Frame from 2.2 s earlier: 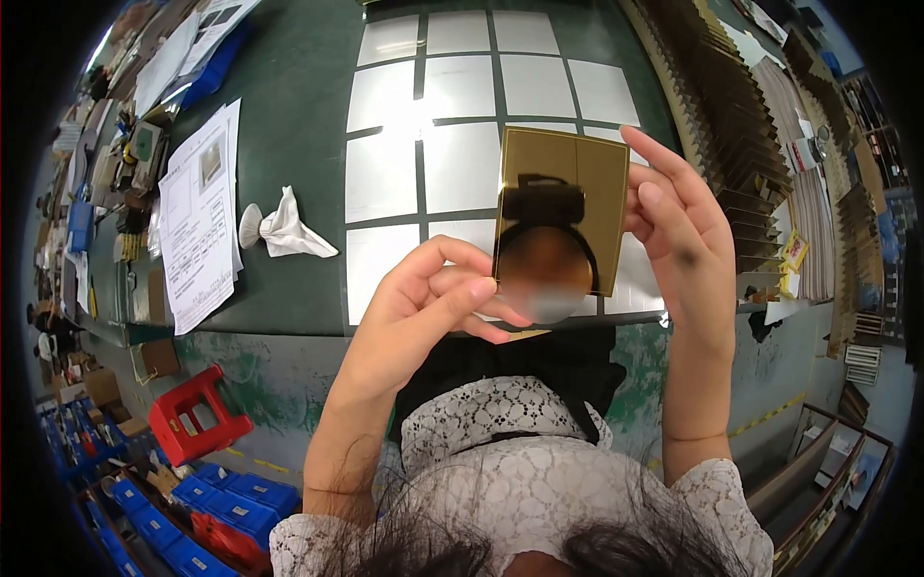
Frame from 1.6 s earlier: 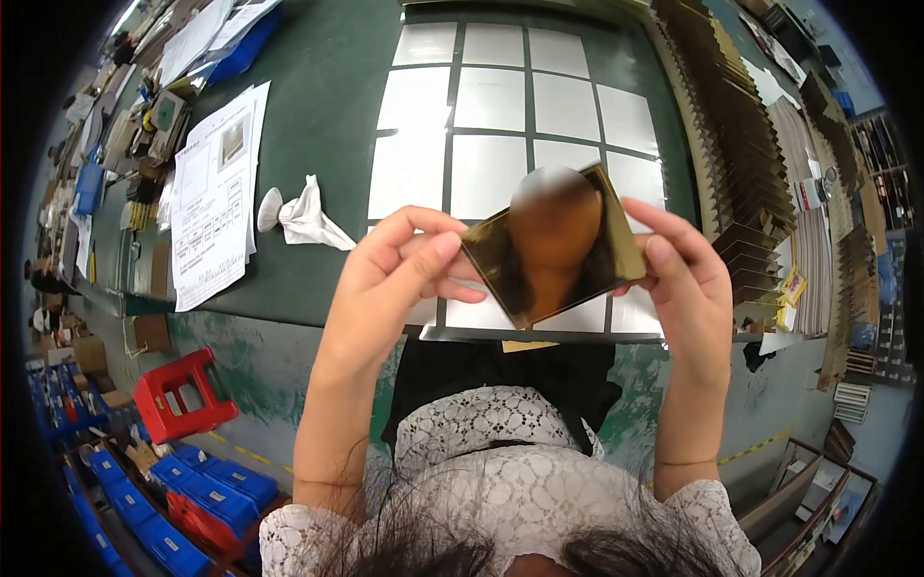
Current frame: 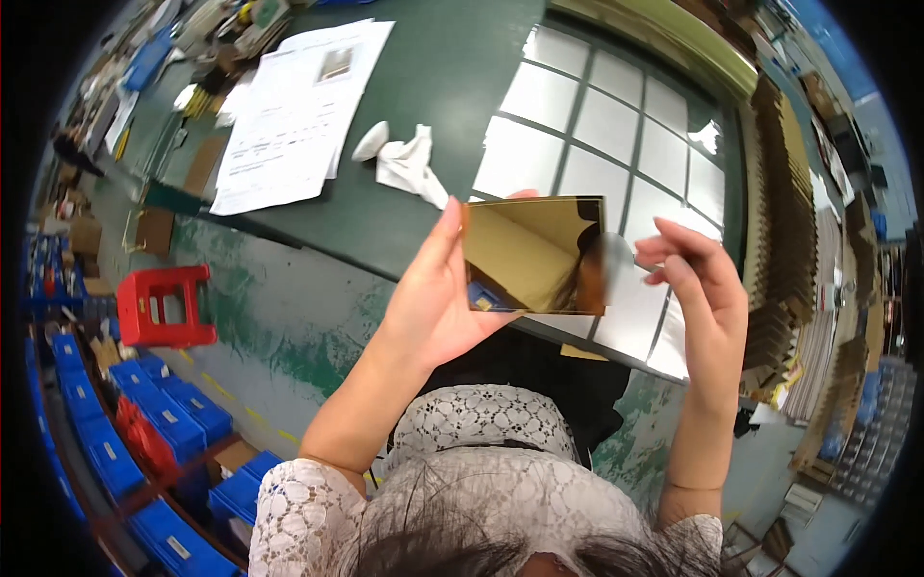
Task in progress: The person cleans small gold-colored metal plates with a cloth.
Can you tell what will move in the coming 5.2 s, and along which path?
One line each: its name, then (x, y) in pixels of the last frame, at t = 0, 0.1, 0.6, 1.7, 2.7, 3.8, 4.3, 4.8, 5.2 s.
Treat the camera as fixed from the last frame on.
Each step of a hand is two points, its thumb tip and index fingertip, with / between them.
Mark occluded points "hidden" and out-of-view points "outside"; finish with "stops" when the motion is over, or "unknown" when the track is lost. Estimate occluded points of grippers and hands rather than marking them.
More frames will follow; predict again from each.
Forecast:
gold mirrored metal plate: (534, 255) (458, 251) (374, 250) (531, 254) (605, 273) (622, 293) (616, 295) (617, 306) (618, 309)
white knotted cloth: (403, 162) (403, 162) (389, 143) (683, 238) (850, 295) (707, 292) (691, 304) (731, 289) (738, 305)
left hand: (449, 205)/(530, 205) (363, 222)/(442, 207) (287, 243)/(354, 211) (449, 201)/(531, 198) (556, 203)/(622, 221) (578, 228)/(643, 263) (582, 235)/(644, 267) (573, 237)/(638, 270) unknown
right hand: (659, 267)/(648, 229) (571, 199)/(564, 159) (390, 158)/(400, 133) (671, 226)/(685, 214) (846, 285)/(845, 297) (693, 282)/(714, 279) (687, 290)/(707, 286) (724, 272)/(741, 276) (731, 285)/(746, 290)

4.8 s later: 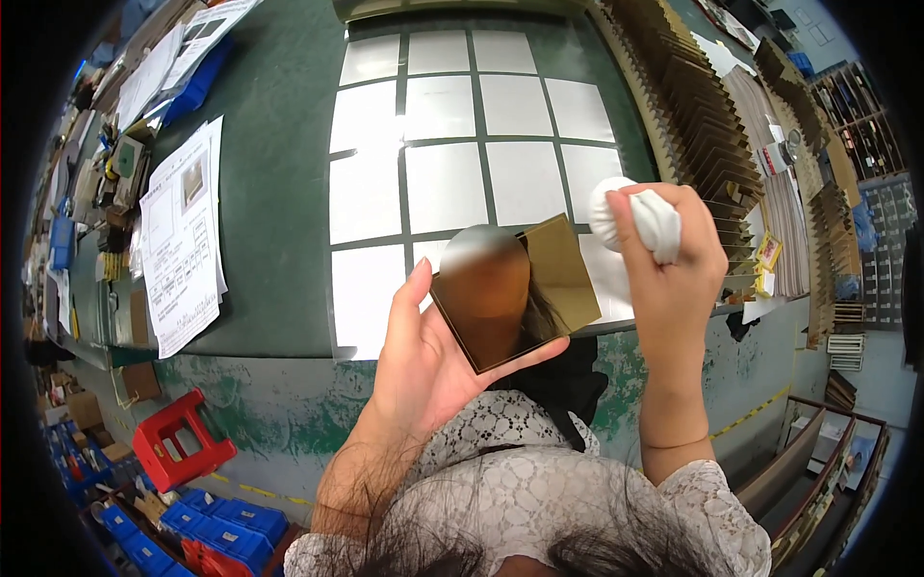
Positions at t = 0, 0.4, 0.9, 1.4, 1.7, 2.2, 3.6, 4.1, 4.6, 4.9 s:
gold mirrored metal plate: (514, 293) (516, 296) (518, 300) (509, 329) (515, 335) (515, 339) (144, 310) (145, 320) hidden hidden
white knotted cloth: (637, 219) (652, 235) (663, 251) (639, 315) (636, 314) (630, 317) (557, 278) (343, 274) (257, 286) (272, 265)
right hand: (615, 206)/(641, 200) (630, 218)/(653, 215) (638, 228)/(662, 232) (604, 291)/(598, 282) (600, 291)/(599, 289) (597, 296)/(601, 296) (520, 240)/(525, 235) (321, 274)/(337, 264) (286, 285)/(270, 275) (725, 154)/(728, 127)

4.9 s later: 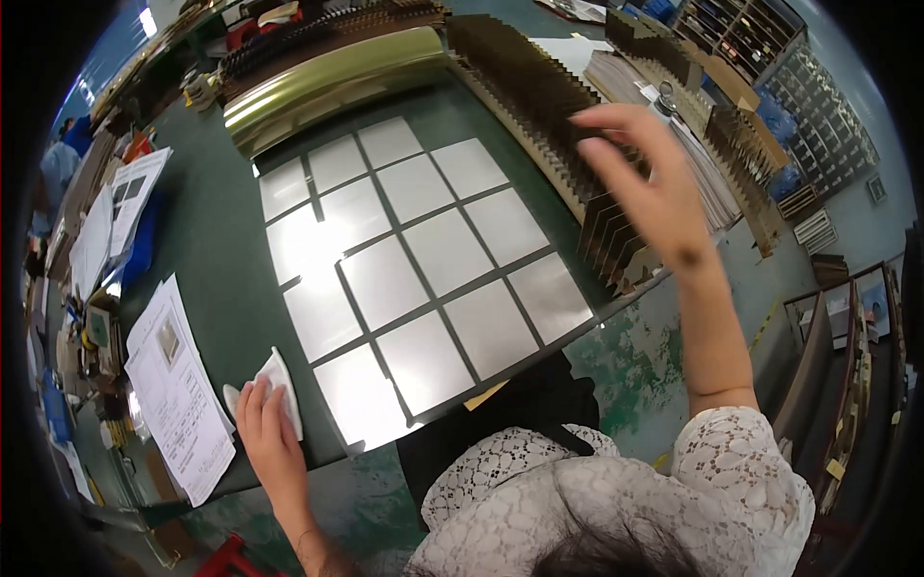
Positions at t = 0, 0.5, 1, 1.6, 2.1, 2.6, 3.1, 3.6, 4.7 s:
white knotted cloth: (269, 392) (239, 383) stops
gold mirrored metal plate: hidden hidden (623, 173) (625, 172) (599, 144) (464, 277) (458, 281) (468, 275) (467, 286)
left hand: (273, 411)/(273, 386) (457, 227)/(458, 211) (610, 168)/(604, 168) (608, 160)/(607, 166) (558, 93)/(555, 95) (370, 263)/(384, 266) (356, 269)/(378, 272) (362, 284)/(382, 267) (360, 293)/(383, 279)
right hand: (599, 153)/(593, 127) (684, 185)/(677, 172) (668, 192)/(660, 180) (670, 189)/(663, 172) (674, 165)/(661, 131) (555, 261)/(522, 243) (536, 266)/(505, 257) (541, 263)/(514, 253) (542, 270)/(512, 259)

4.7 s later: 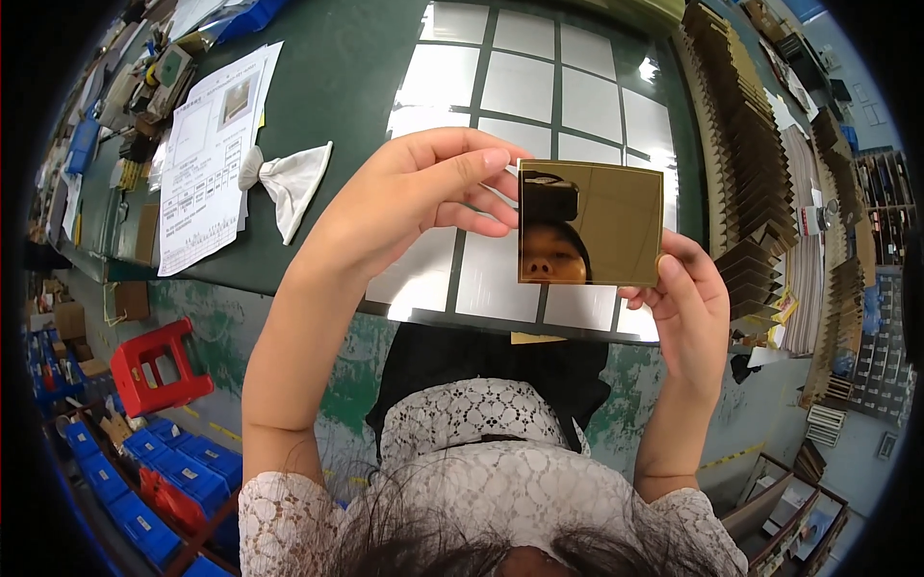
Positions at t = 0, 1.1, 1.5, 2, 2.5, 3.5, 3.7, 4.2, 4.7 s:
gold mirrored metal plate: (591, 224) (586, 221) (689, 216) (717, 177) (750, 237) (757, 251) stops
gold mirrored metal plate: hidden hidden hidden hidden hidden (760, 237) (760, 237) (761, 239) (831, 237)
left hand: (499, 152)/(523, 158) (504, 157)/(513, 170) (632, 143)/(635, 149) (689, 123)/(687, 126) (737, 194)/(745, 195) (754, 218)/(756, 212) (761, 209)/(758, 204) (756, 218)/(749, 218) (825, 205)/(826, 201)
right hand: (671, 261)/(648, 230) (677, 273)/(660, 235) (761, 262)/(753, 226) (776, 273)/(774, 257) (774, 292)/(770, 281) (811, 285)/(807, 268) (804, 277)/(803, 261) (783, 274)/(780, 257) (833, 278)/(842, 253)

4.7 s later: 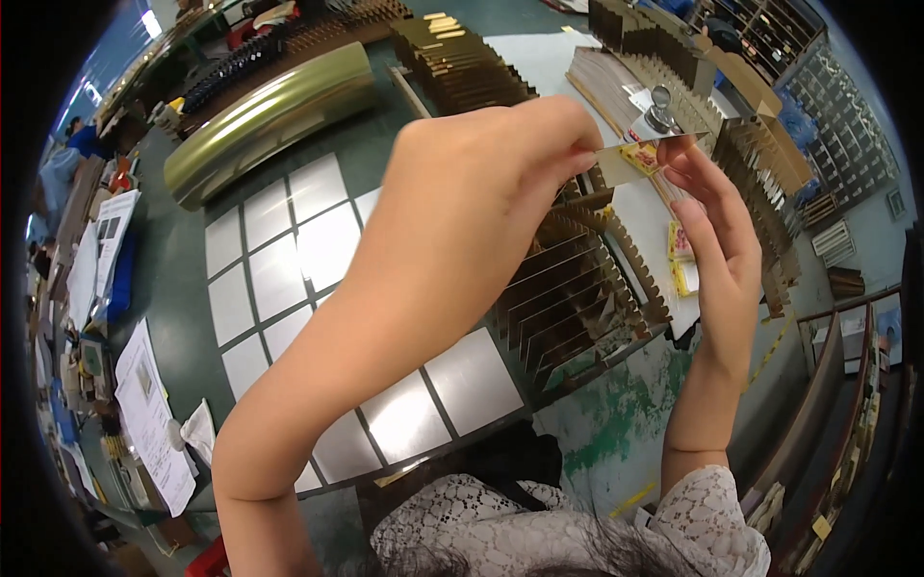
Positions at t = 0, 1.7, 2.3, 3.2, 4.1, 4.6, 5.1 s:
gold mirrored metal plate: (642, 159) (342, 354) (346, 378) (373, 399) (371, 401) (364, 390) (356, 384)
left hand: (561, 158)/(567, 146) (252, 344)/(277, 340) (299, 439)/(310, 411) (341, 468)/(350, 428) (340, 471)/(348, 430) (325, 455)/(338, 419) (305, 436)/(321, 409)
right hand: (684, 203)/(683, 154) (418, 373)/(388, 309) (382, 333)/(365, 278) (398, 350)/(382, 309) (399, 352)/(382, 312) (399, 355)/(382, 309) (399, 360)/(386, 312)

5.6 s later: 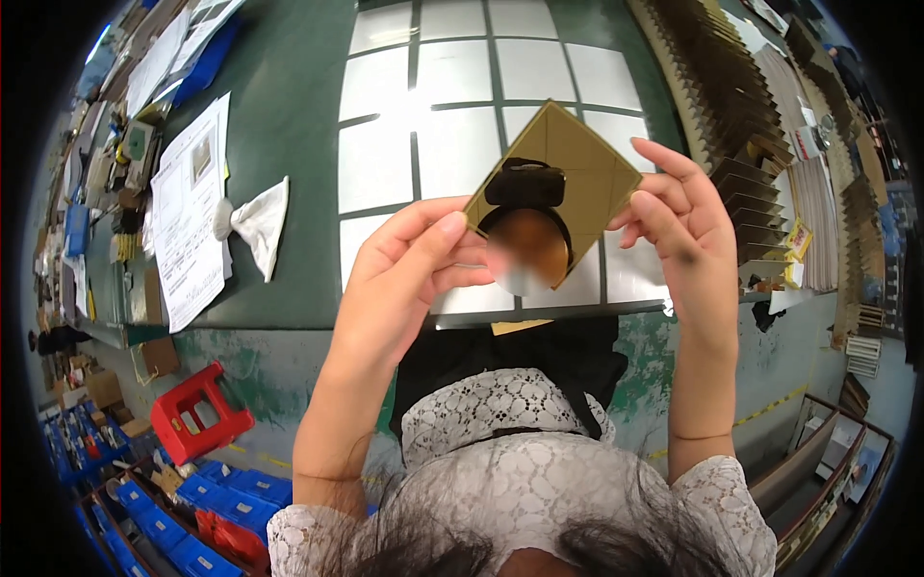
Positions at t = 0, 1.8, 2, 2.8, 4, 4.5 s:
gold mirrored metal plate: (552, 193) hidden hidden (748, 155) hidden hidden
gold mirrored metal plate: hidden hidden hidden (768, 134) (778, 128) (594, 190)
left hand: (444, 216)/(473, 202) (712, 145)/(726, 140) unknown
right hand: (643, 197)/(635, 147) (795, 220)/(771, 216) (791, 217)/(768, 215) (809, 191)/(799, 171) (811, 208)/(811, 155) (696, 231)/(674, 170)

